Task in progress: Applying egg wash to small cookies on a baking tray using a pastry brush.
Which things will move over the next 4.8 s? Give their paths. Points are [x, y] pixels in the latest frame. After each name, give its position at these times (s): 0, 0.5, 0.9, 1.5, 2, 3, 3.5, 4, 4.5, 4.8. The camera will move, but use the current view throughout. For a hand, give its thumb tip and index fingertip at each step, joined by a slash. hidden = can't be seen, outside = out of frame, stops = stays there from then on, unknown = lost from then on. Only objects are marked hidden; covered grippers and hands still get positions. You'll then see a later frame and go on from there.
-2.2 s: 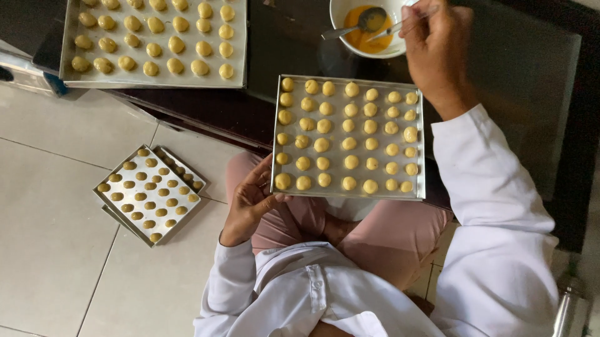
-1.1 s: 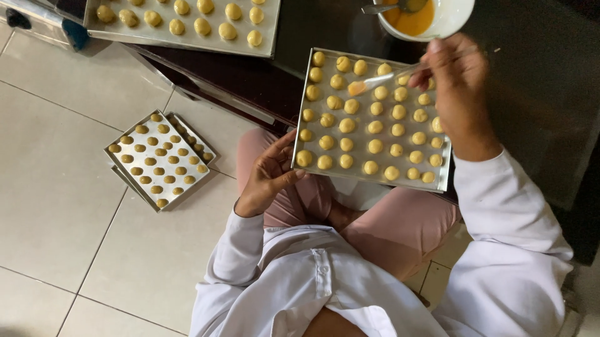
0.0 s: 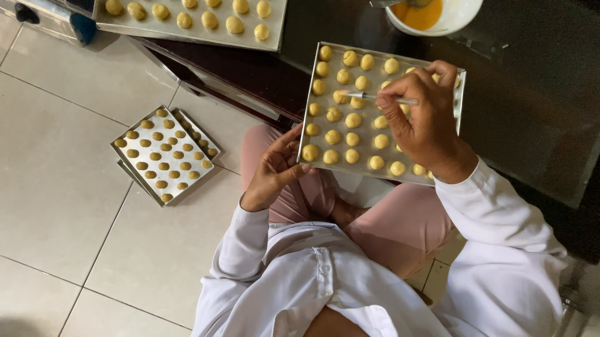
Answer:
pastry brush with clear handle: [378, 97] [381, 91] [382, 73] [404, 100] [399, 99] [380, 120] [374, 123] [374, 122] [448, 6] [465, 6]
right hand: [376, 99]/[385, 97] [387, 84]/[392, 85] [385, 72]/[389, 72] [409, 98]/[414, 100] [403, 95]/[408, 97] [385, 118]/[385, 117] [376, 124]/[378, 123] [380, 123]/[382, 121] outside/[456, 0] outside

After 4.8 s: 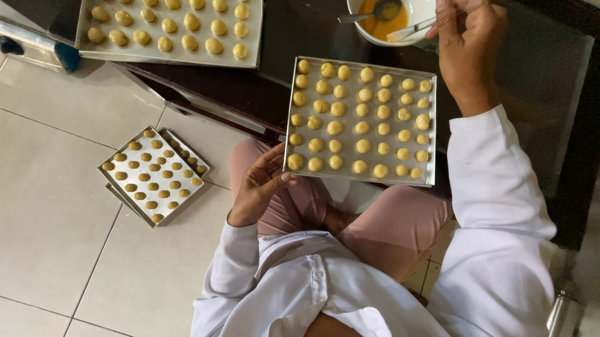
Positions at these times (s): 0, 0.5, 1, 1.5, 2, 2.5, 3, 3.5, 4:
pastry brush with clear handle: [425, 24] [427, 50] [351, 126] [345, 125] [330, 127] [325, 150] [327, 150] [336, 169] [333, 176]
left hand: [288, 179]/[285, 146] [290, 177]/[287, 144] [292, 174]/[286, 143] [292, 174]/[285, 142] [292, 174]/[285, 142] [291, 174]/[285, 142] [292, 174]/[285, 143] [291, 173]/[285, 143] [282, 167]/[283, 145]
right hand: outside/[439, 3] [448, 37]/[441, 47] [351, 126]/[354, 125] [343, 124]/[347, 124] [328, 129]/[332, 127] [326, 150]/[329, 147] [332, 152]/[332, 149] [335, 177]/[335, 173] [336, 186]/[334, 180]

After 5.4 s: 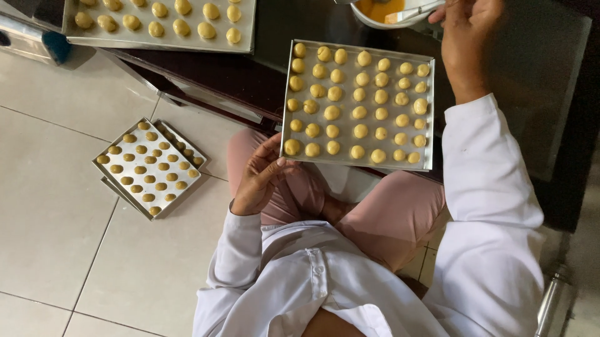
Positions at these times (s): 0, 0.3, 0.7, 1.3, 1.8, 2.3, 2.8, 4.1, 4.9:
pastry brush with clear handle: [424, 9] [450, 26] [371, 147] [368, 160] [371, 172] [348, 173] [382, 170] [408, 176] [398, 153]
right hand: outside [477, 18]/[468, 25] [374, 149]/[373, 148] [372, 166]/[369, 162] [377, 179]/[368, 172] [354, 180]/[346, 174] [394, 179]/[385, 170] [417, 183]/[406, 177] [413, 156]/[403, 153]

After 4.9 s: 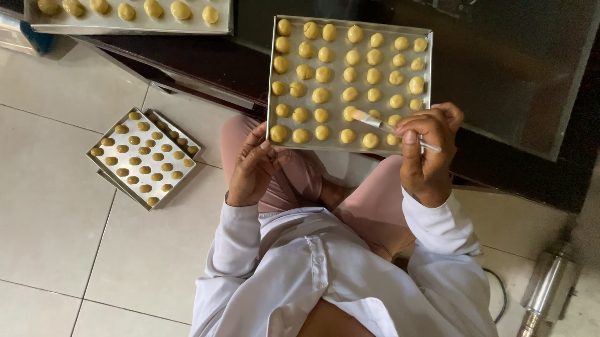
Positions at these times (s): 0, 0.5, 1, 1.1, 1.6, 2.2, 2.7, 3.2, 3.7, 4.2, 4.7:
pastry brush with clear handle: [396, 131] [390, 112] [395, 101] [427, 86] outside outside [399, 76] [406, 55] [400, 64] [407, 36] [399, 41]
right hand: [411, 134]/[401, 132] [402, 116]/[394, 114] [408, 99]/[401, 99] [437, 77]/[430, 82] outside outside [398, 75]/[401, 75] [406, 51]/[408, 56] [402, 57]/[400, 67] [409, 31]/[405, 42] [395, 39]/[396, 42]

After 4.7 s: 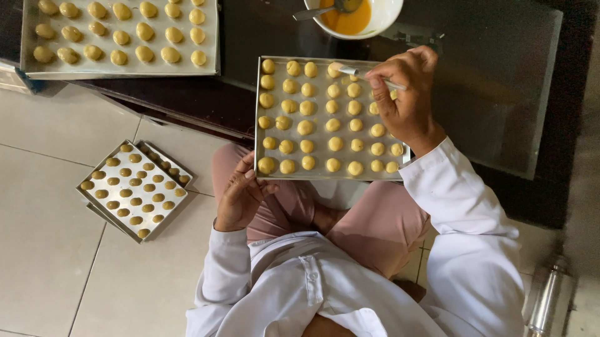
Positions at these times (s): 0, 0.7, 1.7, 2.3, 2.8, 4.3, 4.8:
pastry brush with clear handle: [373, 78] [400, 75] [397, 91] [397, 90] [396, 102] [430, 3] [404, 25]
right hand: [370, 76]/[371, 78] [410, 70]/[404, 76] [403, 88]/[395, 95] [407, 87]/[399, 93] [408, 93]/[399, 105] outside [459, 17]/[465, 9]

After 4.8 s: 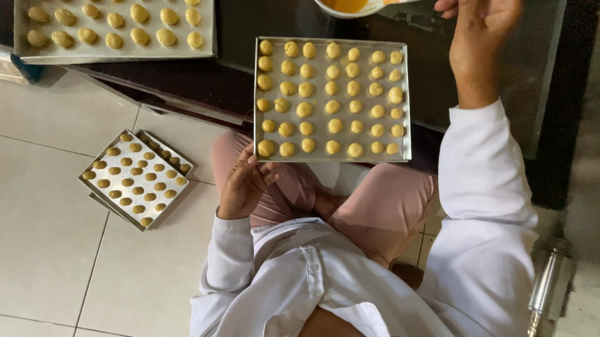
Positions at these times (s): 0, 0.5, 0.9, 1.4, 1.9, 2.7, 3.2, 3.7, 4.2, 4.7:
pastry brush with clear handle: [405, 1] [391, 116] [392, 118] [383, 92] [386, 103] [385, 146] [383, 169] [418, 139] outside outside
right hand: outside [399, 113]/[398, 114] [403, 114]/[397, 118] [388, 86]/[387, 93] [396, 96]/[393, 106] [393, 153]/[388, 151] [393, 175]/[387, 172] [436, 132]/[422, 136] outside outside

